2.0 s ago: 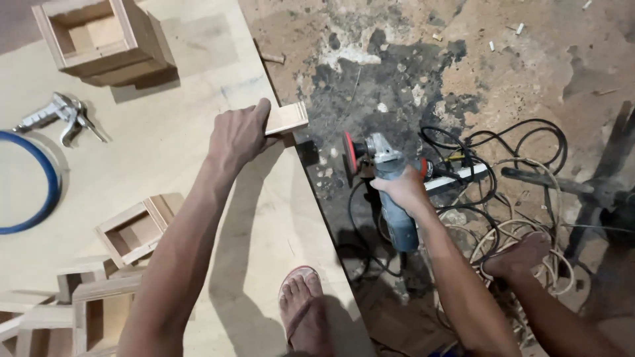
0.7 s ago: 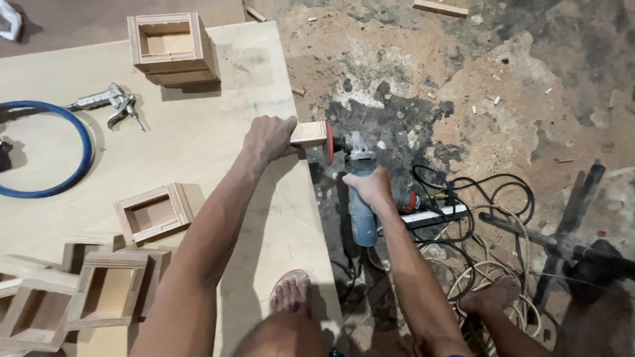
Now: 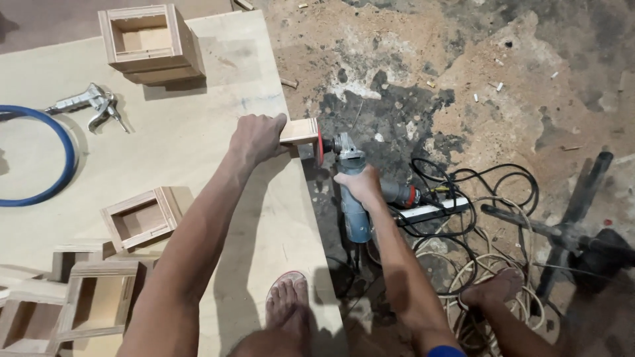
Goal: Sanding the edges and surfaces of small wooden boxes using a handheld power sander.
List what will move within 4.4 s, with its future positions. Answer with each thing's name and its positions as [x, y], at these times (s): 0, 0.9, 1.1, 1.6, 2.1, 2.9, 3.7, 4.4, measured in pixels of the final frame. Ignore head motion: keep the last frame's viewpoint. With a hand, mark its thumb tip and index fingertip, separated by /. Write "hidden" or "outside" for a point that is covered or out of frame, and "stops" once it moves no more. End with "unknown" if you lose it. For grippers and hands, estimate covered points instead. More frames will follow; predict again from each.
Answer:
blue angle grinder with red sanding disc: [352, 178] [377, 218] [370, 222] [364, 220] [377, 219] [394, 225] [369, 188] [362, 175]
small plywood box: [297, 132] [249, 212] [237, 226] [204, 297] [191, 319] stops
small plywood box: [142, 36] [142, 36] [142, 36] [142, 36] [142, 36] [252, 166] [290, 142] [290, 146]
left hand: [286, 151]/[275, 132] [237, 242]/[219, 227] [212, 257]/[210, 236] [164, 328]/[160, 313] [160, 83]/[133, 58] [236, 162]/[220, 158] [270, 157]/[262, 140] [273, 159]/[261, 141]
right hand: [333, 178]/[353, 169] [357, 215]/[369, 209] [356, 214]/[361, 204] [352, 216]/[358, 205] [365, 211]/[370, 205] [375, 218]/[386, 215] [352, 181]/[371, 170] [346, 169]/[364, 161]

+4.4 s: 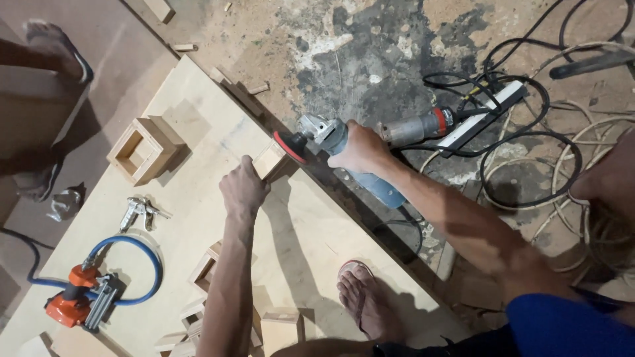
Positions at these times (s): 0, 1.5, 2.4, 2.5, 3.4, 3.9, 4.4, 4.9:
blue angle grinder with red sanding disc: [347, 154] [345, 148] [353, 152] [365, 159] [393, 165] [356, 150] [352, 151] [374, 158]
left hand: [269, 179]/[250, 171] [269, 179]/[248, 170] [261, 187]/[247, 172] [260, 185]/[246, 170] [268, 179]/[251, 158] [272, 175]/[258, 153] stops
right hand: [324, 161]/[345, 136] [324, 154]/[344, 129] [339, 160]/[354, 139] [348, 164]/[364, 143] [367, 172]/[386, 145] [328, 161]/[349, 131] [331, 158]/[349, 132] [351, 163]/[367, 144]

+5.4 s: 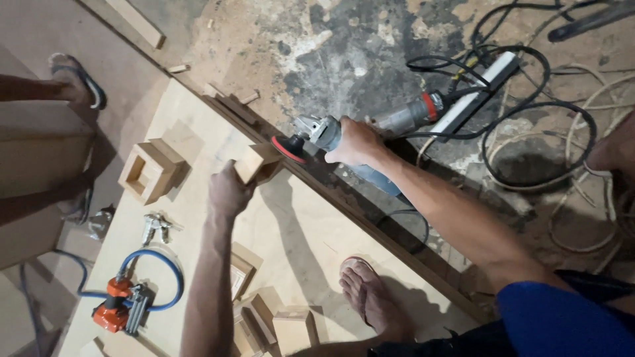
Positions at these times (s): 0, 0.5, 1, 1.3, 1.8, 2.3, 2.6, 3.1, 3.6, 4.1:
blue angle grinder with red sanding disc: [342, 146] [333, 147] [338, 150] [327, 146] [341, 147] [393, 169] [377, 170] [352, 152] [322, 138] [329, 142]
small plywood box: [257, 164] [261, 165] [262, 163] [259, 166] [262, 162] [245, 159] [232, 181] [256, 154] stops
left hand: [255, 180]/[240, 173] [258, 181]/[244, 173] [259, 180]/[244, 172] [259, 178]/[244, 172] [257, 180]/[242, 173] [243, 185]/[221, 169] [234, 198]/[207, 185] [259, 176]/[241, 167] [257, 178]/[240, 172] [256, 178]/[240, 172]
right hand: [325, 159]/[343, 134] [314, 158]/[333, 136] [318, 160]/[335, 136] [307, 158]/[325, 131] [325, 159]/[339, 138] [369, 178]/[388, 154] [350, 179]/[367, 153] [323, 169]/[345, 140] [294, 155]/[314, 120] [304, 159]/[322, 125]

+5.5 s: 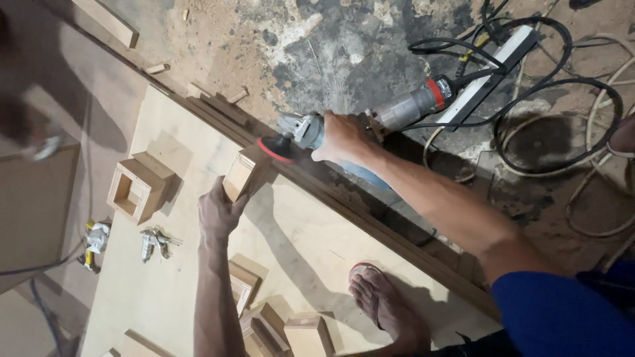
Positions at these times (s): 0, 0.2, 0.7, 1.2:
blue angle grinder with red sanding disc: [327, 144] [331, 145] [319, 142] [376, 153]
left hand: [247, 196]/[232, 189] [247, 196]/[231, 190] [248, 197]/[232, 190] [251, 185]/[231, 167]
right hand: [311, 158]/[325, 128] [314, 160]/[329, 130] [303, 159]/[313, 126] [355, 167]/[368, 145]

